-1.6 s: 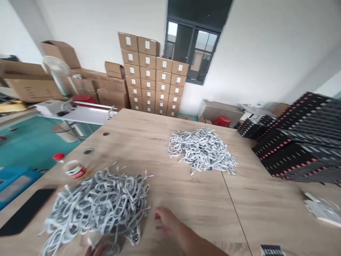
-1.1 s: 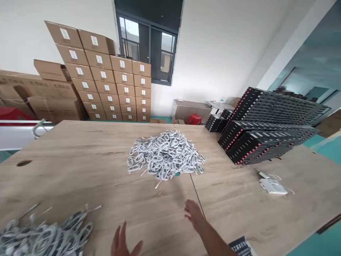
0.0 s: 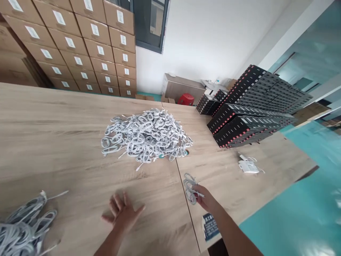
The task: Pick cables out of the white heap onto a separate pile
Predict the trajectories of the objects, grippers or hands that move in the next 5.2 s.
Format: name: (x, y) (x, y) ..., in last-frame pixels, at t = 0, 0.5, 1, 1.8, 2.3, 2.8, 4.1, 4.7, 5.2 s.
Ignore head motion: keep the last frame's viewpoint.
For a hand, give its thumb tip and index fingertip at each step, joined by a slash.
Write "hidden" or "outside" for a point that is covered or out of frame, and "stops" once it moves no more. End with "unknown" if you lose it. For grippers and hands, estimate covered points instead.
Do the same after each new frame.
coiled grey cable: (190, 189) (177, 218) (175, 212) (179, 217) (186, 214) (175, 218) (190, 212) stops
coiled grey cable: hidden (182, 224) (210, 192) hidden hidden hidden hidden hidden hidden
coiled white cable: hidden hidden hidden hidden (185, 159) (187, 160) (190, 170) (188, 167) (189, 177)
coiled grey cable: hidden hidden hidden hidden hidden hidden hidden (194, 177) (208, 202)
coiled white cable: hidden hidden hidden hidden hidden hidden (173, 162) (162, 173) (164, 177)
left hand: (141, 201)/(123, 192) (173, 221)/(176, 207) (174, 219)/(168, 207) (176, 229)/(177, 210) (182, 223)/(181, 210) (176, 220)/(167, 212) (175, 163)/(171, 164) (166, 177)/(162, 180) (167, 181)/(163, 183)
right hand: (191, 185)/(191, 189) (180, 211)/(176, 215) (209, 191)/(208, 185) unknown

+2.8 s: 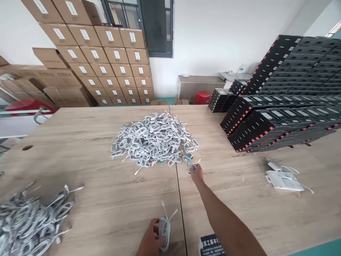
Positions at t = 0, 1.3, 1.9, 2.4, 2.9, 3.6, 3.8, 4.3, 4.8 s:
coiled grey cable: (165, 230) (183, 228) (183, 228) (183, 228) (183, 228) hidden hidden hidden hidden
coiled white cable: (189, 166) (192, 177) (187, 175) (185, 187) (183, 187) hidden hidden hidden hidden
coiled grey cable: hidden hidden (195, 187) (205, 222) (210, 244) hidden hidden hidden hidden
coiled white cable: hidden (174, 167) (157, 180) (158, 184) (171, 189) hidden hidden hidden hidden
coiled white cable: hidden hidden hidden hidden hidden (185, 158) (190, 165) hidden hidden
coiled grey cable: hidden hidden hidden hidden hidden hidden (187, 147) (187, 147) (198, 164)
left hand: (166, 233)/(162, 221) (175, 169)/(172, 169) (158, 184)/(158, 186) (159, 189)/(159, 189) (171, 194)/(171, 193) (160, 183)/(161, 174) (158, 184)/(160, 176) stops
right hand: (191, 169)/(192, 167) (193, 171)/(191, 170) (189, 179)/(191, 177) (199, 221)/(202, 216) (186, 194)/(183, 184) (183, 156)/(187, 153) (190, 163)/(191, 163) (188, 155)/(188, 146) (197, 172)/(195, 162)

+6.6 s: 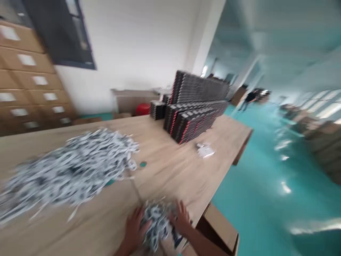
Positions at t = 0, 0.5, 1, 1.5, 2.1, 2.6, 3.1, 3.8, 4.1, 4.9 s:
small bunch of coiled grey cables: (157, 222) (151, 233) stops
coiled grey cable: hidden hidden (127, 168) (144, 178) (171, 174) (163, 201) hidden hidden hidden hidden
coiled white cable: hidden hidden hidden (136, 170) (157, 171) (157, 171) (160, 169) (141, 185) hidden hidden
left hand: (148, 225)/(145, 212) (116, 240)/(109, 232) outside (90, 255)/outside (90, 250)/outside (91, 251)/outside unknown
right hand: (165, 223)/(169, 206) (162, 219)/(164, 209) (123, 171)/(128, 165) (140, 168)/(143, 172) (164, 164)/(168, 168) (155, 200)/(156, 200) (158, 171)/(159, 168) (141, 194)/(145, 189) (135, 209)/(136, 197) (140, 205)/(142, 207)

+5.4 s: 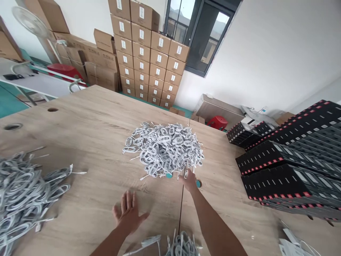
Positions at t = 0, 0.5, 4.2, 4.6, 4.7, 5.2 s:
coiled white cable: (185, 173) (192, 189) hidden hidden hidden hidden
coiled grey cable: hidden hidden (200, 171) (200, 168) (202, 168) (214, 220)
right hand: (180, 176)/(186, 170) (189, 181)/(189, 180) (200, 164)/(201, 166) (199, 164)/(200, 163) (201, 165)/(201, 164) (210, 207)/(205, 202)

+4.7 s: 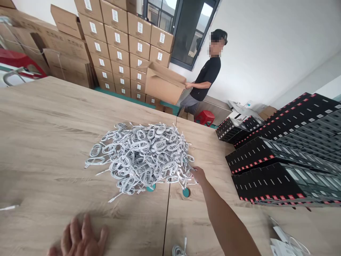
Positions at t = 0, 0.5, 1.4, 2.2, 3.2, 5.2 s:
coiled grey cable: (191, 174) (206, 246) (186, 243) hidden hidden hidden
coiled grey cable: hidden hidden hidden (186, 160) (205, 238) hidden
right hand: (190, 171)/(190, 169) (200, 230)/(195, 221) unknown

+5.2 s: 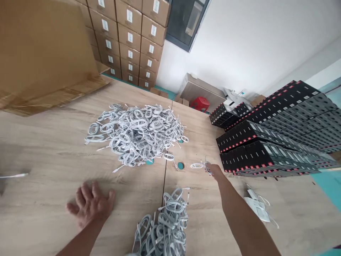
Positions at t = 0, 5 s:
small bunch of coiled grey cables: (163, 229) outside
right hand: (204, 163)/(206, 166) (158, 224)/(159, 208)

